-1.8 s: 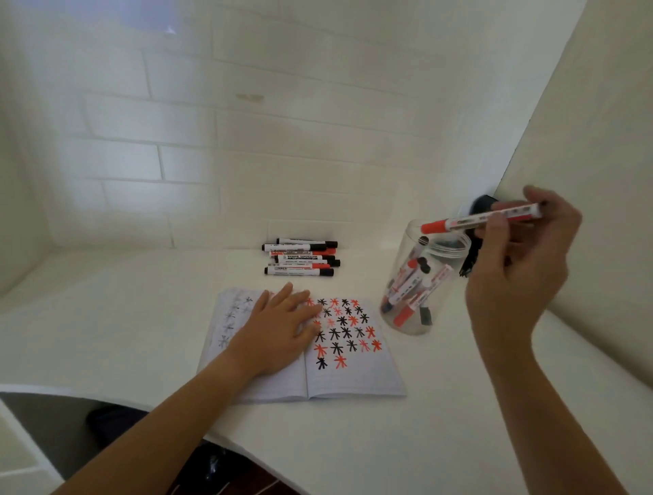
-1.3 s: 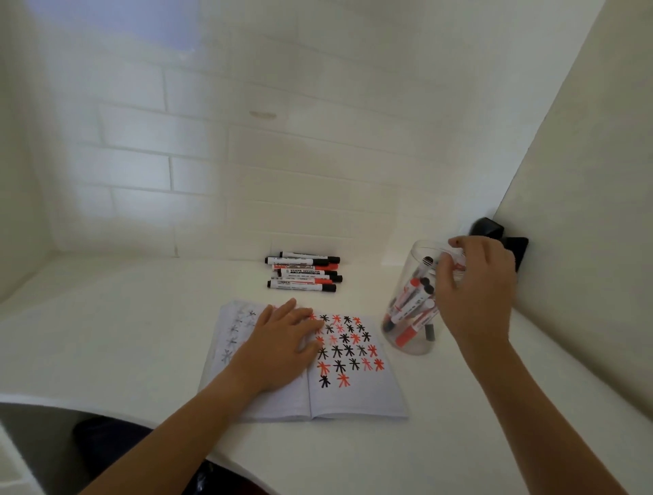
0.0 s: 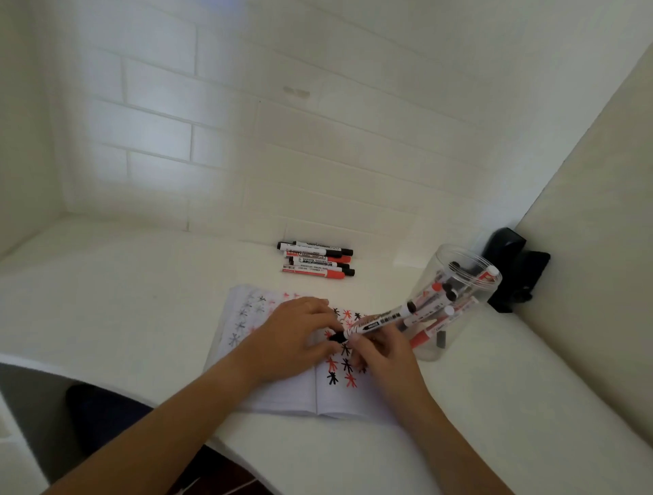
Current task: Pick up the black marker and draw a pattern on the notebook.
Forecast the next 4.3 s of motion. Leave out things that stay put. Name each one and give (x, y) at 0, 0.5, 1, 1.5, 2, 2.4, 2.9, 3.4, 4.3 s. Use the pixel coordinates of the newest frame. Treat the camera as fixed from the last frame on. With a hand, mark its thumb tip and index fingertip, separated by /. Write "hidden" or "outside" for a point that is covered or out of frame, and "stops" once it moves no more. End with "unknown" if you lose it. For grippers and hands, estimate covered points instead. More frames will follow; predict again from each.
black-capped white marker: (375, 322) (361, 345) (345, 351) (357, 355) (370, 360) (372, 361) (375, 363) (409, 326) (407, 331)
left hand: (341, 343)/(343, 331) (330, 325)/(337, 319) (341, 328)/(334, 340) (339, 326)/(328, 341) (336, 325)/(328, 339) (343, 329)/(326, 344) (342, 327)/(326, 340) (331, 332)/(333, 310) (335, 343)/(337, 315)
right hand: (353, 335)/(354, 334) (372, 344)/(375, 343) (338, 346)/(341, 342) (333, 343)/(337, 343) (335, 341)/(343, 340) (333, 345)/(340, 349) (332, 344)/(342, 337) (401, 326)/(394, 310) (393, 324)/(377, 347)

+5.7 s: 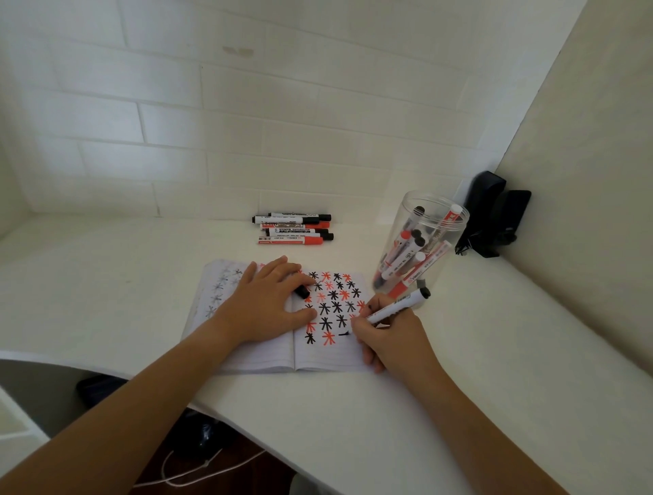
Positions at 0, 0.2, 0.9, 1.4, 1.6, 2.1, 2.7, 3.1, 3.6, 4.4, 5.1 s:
black-capped white marker: (392, 308) (391, 308) (388, 308) (391, 308) (386, 311) (384, 306) (368, 311) (365, 313) (352, 299) (349, 306) (469, 204)
left hand: (314, 310)/(313, 278) (314, 310)/(314, 278) (314, 310)/(314, 278) (295, 288)/(314, 274) (294, 288)/(314, 275) (307, 294)/(321, 288) (309, 301)/(324, 293) (315, 305)/(323, 298) (311, 297)/(319, 292) (309, 289)/(314, 291) (309, 287)/(310, 276)
right hand: (355, 320)/(366, 328) (355, 316)/(364, 324) (350, 315)/(363, 324) (356, 314)/(366, 325) (351, 327)/(364, 331) (347, 299)/(353, 301) (339, 302)/(340, 300) (334, 306)/(335, 303) (357, 291)/(357, 299) (342, 303)/(354, 309) (498, 205)/(516, 190)

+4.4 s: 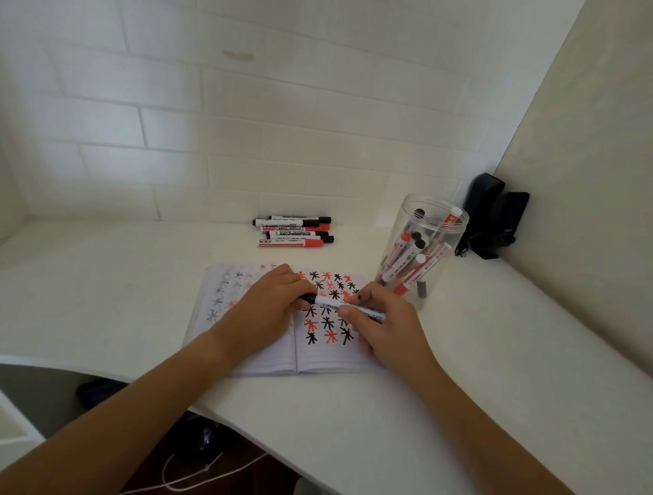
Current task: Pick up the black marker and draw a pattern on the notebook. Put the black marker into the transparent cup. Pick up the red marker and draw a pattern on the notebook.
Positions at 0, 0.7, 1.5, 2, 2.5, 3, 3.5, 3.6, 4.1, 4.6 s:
black-capped white marker: (350, 308) (469, 207) (427, 226) hidden hidden hidden hidden hidden hidden hidden
red-capped white marker: (291, 243) (291, 243) (291, 243) (291, 243) (293, 250) (340, 282) (348, 302) (342, 305) (331, 314) (326, 308)
left hand: (310, 292)/(315, 293) (311, 290)/(311, 278) (304, 290)/(311, 279) (302, 290)/(311, 279) (304, 290)/(309, 276) (314, 302)/(322, 284) (315, 296)/(317, 297) (315, 295)/(317, 297) (318, 296)/(316, 305) (299, 293)/(309, 299)
right hand: (343, 306)/(355, 312) (498, 208)/(516, 193) (419, 208)/(425, 227) (322, 251)/(310, 238) (312, 251)/(313, 248) (324, 302)/(327, 293) (346, 299)/(339, 294) (349, 307)/(342, 298) (320, 310)/(324, 309) (316, 306)/(319, 300)

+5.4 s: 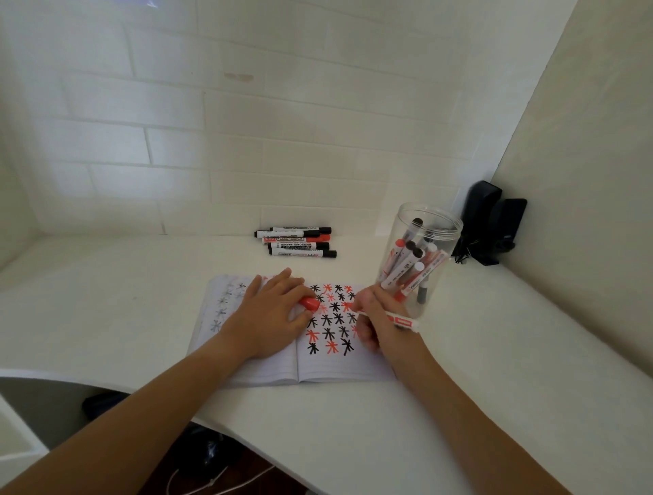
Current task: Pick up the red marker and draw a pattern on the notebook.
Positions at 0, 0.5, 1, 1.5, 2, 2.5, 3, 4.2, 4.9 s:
red-capped white marker: (386, 316) (388, 319) (393, 318) (399, 324) (395, 327) (395, 325) (399, 324) (400, 322) (356, 325)
left hand: (310, 310)/(315, 294) (309, 309)/(315, 293) (310, 308)/(317, 281) (311, 309)/(317, 279) (310, 310)/(317, 280) (309, 310)/(316, 284) (309, 310)/(316, 288) (308, 304)/(314, 300) (315, 315)/(325, 310)
right hand: (361, 293)/(357, 309) (354, 313)/(364, 314) (358, 313)/(369, 317) (370, 323)/(380, 334) (368, 330)/(378, 338) (370, 325)/(379, 337) (372, 329)/(380, 338) (365, 318)/(377, 323) (343, 319)/(331, 311)

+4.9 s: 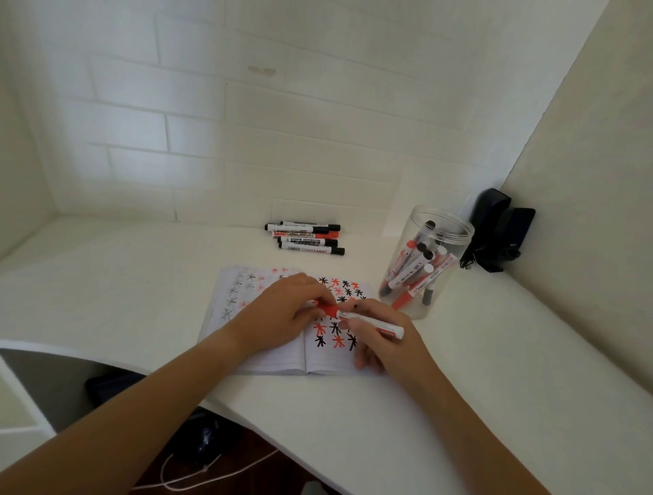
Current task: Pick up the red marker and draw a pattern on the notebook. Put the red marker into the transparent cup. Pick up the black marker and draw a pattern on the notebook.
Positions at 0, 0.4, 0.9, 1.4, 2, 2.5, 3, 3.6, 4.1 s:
red-capped white marker: (364, 322) (358, 309) (357, 316) (400, 274) (429, 243) hidden hidden hidden hidden
black-capped white marker: (311, 248) (311, 248) (311, 248) (311, 248) (311, 248) (311, 248) (311, 247) (355, 272) (358, 300)
left hand: (324, 309)/(334, 305) (320, 306)/(327, 303) (305, 304)/(321, 306) (327, 298)/(328, 283) (319, 298)/(325, 288) (317, 299)/(325, 287) (318, 300)/(325, 286) (329, 298)/(328, 278) (321, 299)/(325, 297)
right hand: (352, 315)/(341, 307) (370, 308)/(374, 307) (360, 312)/(366, 320) (412, 275)/(416, 277) (426, 215)/(434, 247) (366, 221)/(360, 219) (327, 248)/(324, 240) (337, 274)/(345, 275) (364, 290)/(355, 293)

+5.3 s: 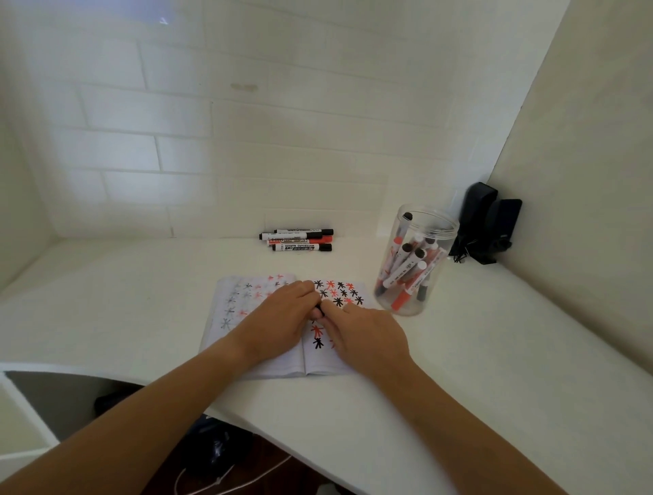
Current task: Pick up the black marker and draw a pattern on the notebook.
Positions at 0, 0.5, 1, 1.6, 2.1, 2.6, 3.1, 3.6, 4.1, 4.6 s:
black-capped white marker: (326, 310) (383, 302) (394, 313) (403, 318) (419, 319) (418, 319) (419, 318) (418, 318) (415, 317) (396, 323)
left hand: (307, 305)/(311, 314) (315, 303)/(319, 303) (317, 305)/(319, 299) (318, 307)/(325, 291) (316, 308)/(325, 292) (316, 308)/(324, 291) (317, 308)/(324, 292) (316, 308)/(325, 292) (316, 306)/(325, 291) (313, 303)/(323, 296)
right hand: (325, 312)/(329, 310) (384, 287)/(369, 286) (368, 299)/(360, 298) (363, 307)/(370, 312) (387, 327)/(397, 336) (387, 326)/(396, 336) (388, 326)/(401, 337) (387, 326)/(401, 336) (384, 326)/(397, 336) (369, 308)/(364, 305)

